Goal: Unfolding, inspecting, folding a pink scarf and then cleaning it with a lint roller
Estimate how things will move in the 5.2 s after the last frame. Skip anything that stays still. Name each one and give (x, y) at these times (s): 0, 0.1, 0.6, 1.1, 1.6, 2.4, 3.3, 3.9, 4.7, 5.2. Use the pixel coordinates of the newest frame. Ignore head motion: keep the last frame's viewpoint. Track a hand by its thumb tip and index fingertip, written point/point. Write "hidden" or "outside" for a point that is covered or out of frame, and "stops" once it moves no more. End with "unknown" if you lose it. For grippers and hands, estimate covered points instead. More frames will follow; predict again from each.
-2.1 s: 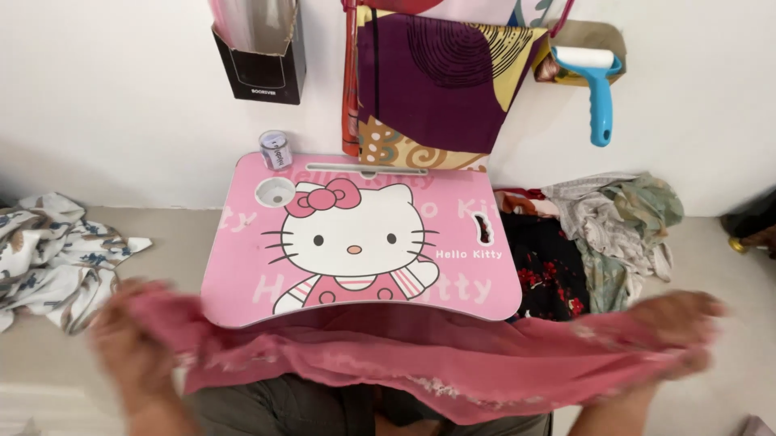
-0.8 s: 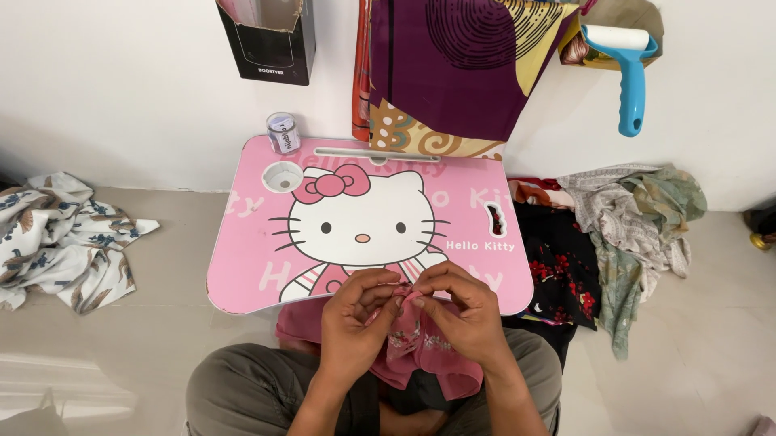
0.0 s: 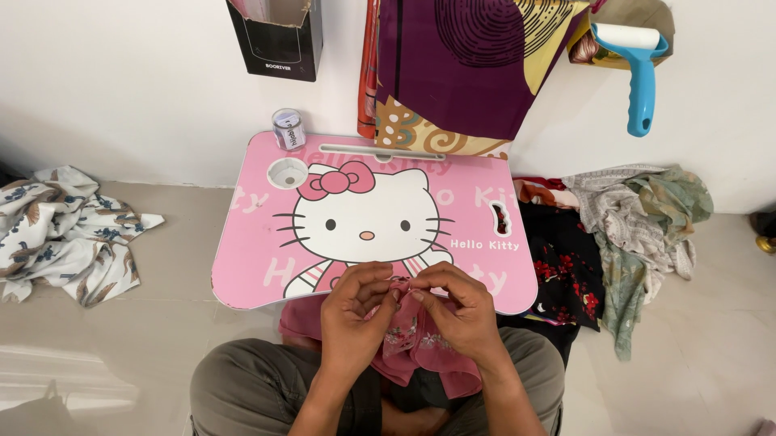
pink embroidered scarf: (406, 337) (406, 338) (403, 339) (400, 338) (397, 328) (394, 299) (382, 292) (384, 313) (429, 302) (449, 309)
left hand: (397, 300)/(391, 274) (399, 302)/(393, 273) (395, 302)/(391, 276) (384, 289)/(386, 278) (372, 293)/(370, 281) (375, 327)/(352, 305) (352, 311)/(349, 292) (389, 339)/(385, 318) (270, 318)/(280, 319) (329, 352)/(302, 351)
right hand: (415, 296)/(409, 282) (415, 298)/(409, 282) (412, 297)/(407, 289) (405, 302)/(400, 294) (416, 277)/(411, 267) (441, 218)/(459, 213) (421, 197)/(440, 207) (474, 280)/(489, 283) (627, 217)/(655, 233) (638, 225)/(664, 237)

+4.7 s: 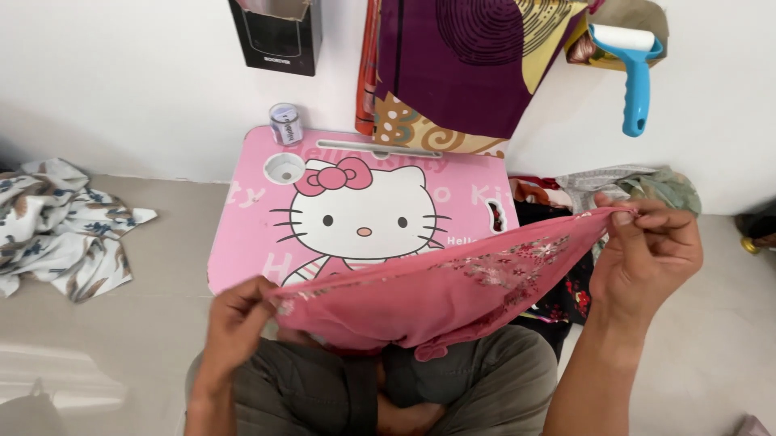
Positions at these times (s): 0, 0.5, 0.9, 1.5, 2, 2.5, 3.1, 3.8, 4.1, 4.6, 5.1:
pink embroidered scarf: (430, 294) (450, 302) (394, 298) (386, 302) (380, 305) (387, 296) (406, 295) (414, 280) stops
left hand: (273, 310)/(282, 312) (330, 345)/(303, 344) (221, 272)/(210, 279) (176, 245)/(180, 235) (171, 245)/(178, 225) (204, 255)/(204, 239) (219, 274)/(226, 271) (260, 247)/(255, 230) (238, 251)/(244, 237) (229, 247)/(246, 232) (185, 233)/(204, 221)
right hand: (624, 214)/(651, 228) (634, 221)/(659, 233) (640, 264)/(663, 278) (620, 263)/(649, 279) (594, 279)/(620, 296) (597, 249)/(622, 263) (627, 219)/(647, 239) (616, 210)/(637, 227) (628, 209)/(648, 230) (644, 206)/(664, 225) (672, 207)/(697, 218)

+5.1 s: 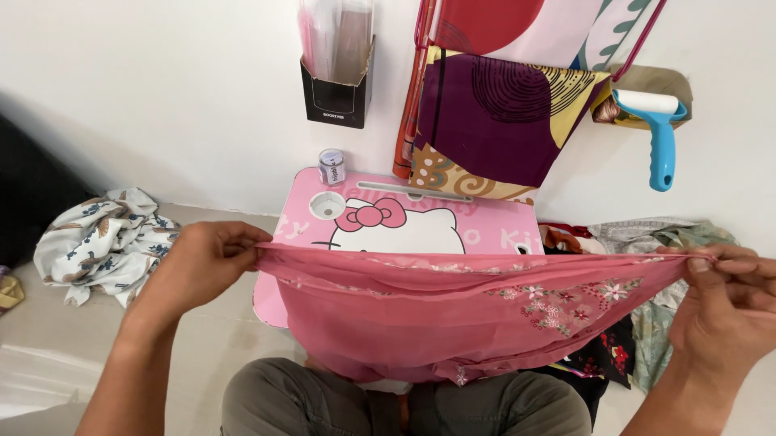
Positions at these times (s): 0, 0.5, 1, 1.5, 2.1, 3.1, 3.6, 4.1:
pink embroidered scarf: (449, 312) (457, 314) (458, 316) (471, 345) (458, 328) (444, 319) (430, 311) (444, 316)
left hand: (251, 256)/(266, 246) (245, 246)/(261, 245) (251, 285)/(252, 283) (244, 389)/(224, 391) (275, 305)/(282, 300) (271, 242)/(262, 249) (255, 223)/(253, 216) (259, 220)/(263, 218)
right hand: (704, 260)/(730, 272) (758, 258)/outside (750, 248)/outside (728, 237)/(753, 253) (732, 253)/(755, 271) (678, 299)/(706, 321) (675, 304)/(698, 333) (708, 279)/(723, 297)

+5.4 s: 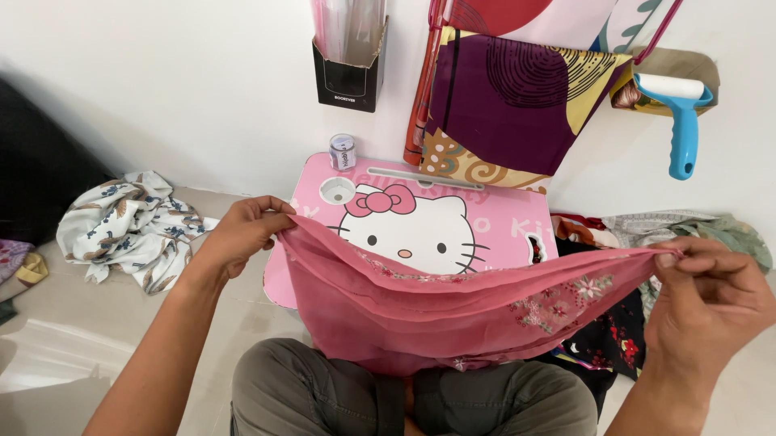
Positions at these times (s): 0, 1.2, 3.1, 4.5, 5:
pink embroidered scarf: (443, 311) (462, 273) hidden (429, 233) (429, 239)
left hand: (290, 220)/(297, 219) (244, 183)/(253, 174) unknown
right hand: (662, 257)/(689, 271) (762, 206)/outside unknown

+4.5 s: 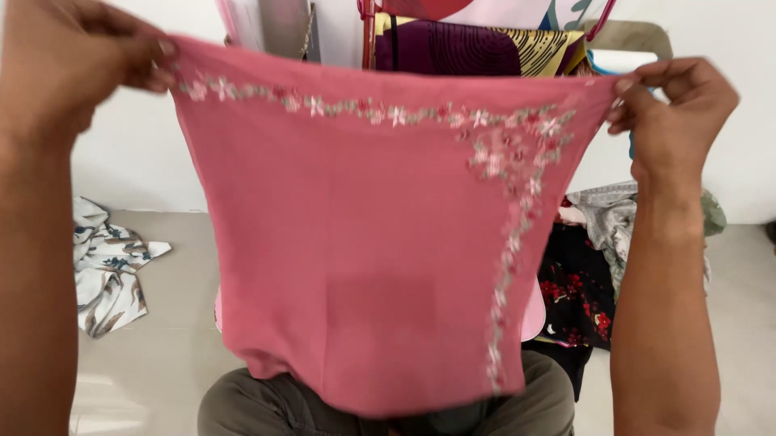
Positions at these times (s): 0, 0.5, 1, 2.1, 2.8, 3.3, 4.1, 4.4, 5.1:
pink embroidered scarf: (376, 230) (377, 237) (377, 243) (372, 240) (366, 221) (369, 252) (366, 251) (375, 248) (373, 253)

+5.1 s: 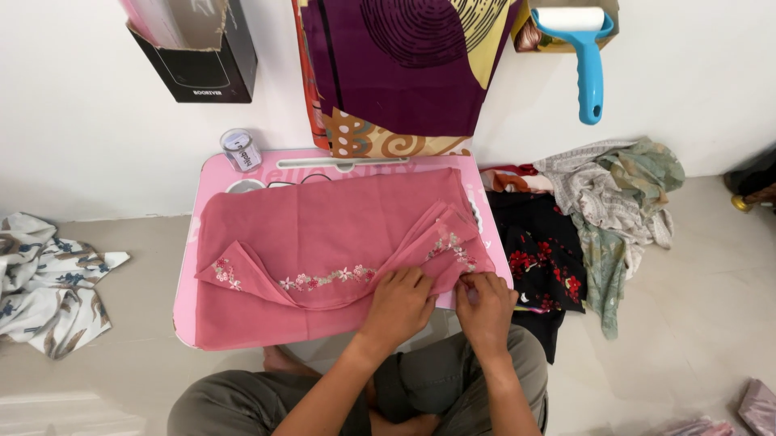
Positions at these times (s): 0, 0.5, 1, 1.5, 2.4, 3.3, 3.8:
left hand: (434, 295)/(429, 285) (422, 273)/(420, 271) (418, 271)/(417, 273) (421, 273)/(419, 273) (430, 282)/(427, 278) (316, 330)/(321, 313) (232, 279)/(212, 237)
right hand: (456, 284)/(460, 283) (455, 290)/(464, 293) (472, 284)/(474, 284) (509, 274)/(514, 270) (474, 277)/(472, 269) (489, 270)/(492, 269) (442, 237)/(418, 192)

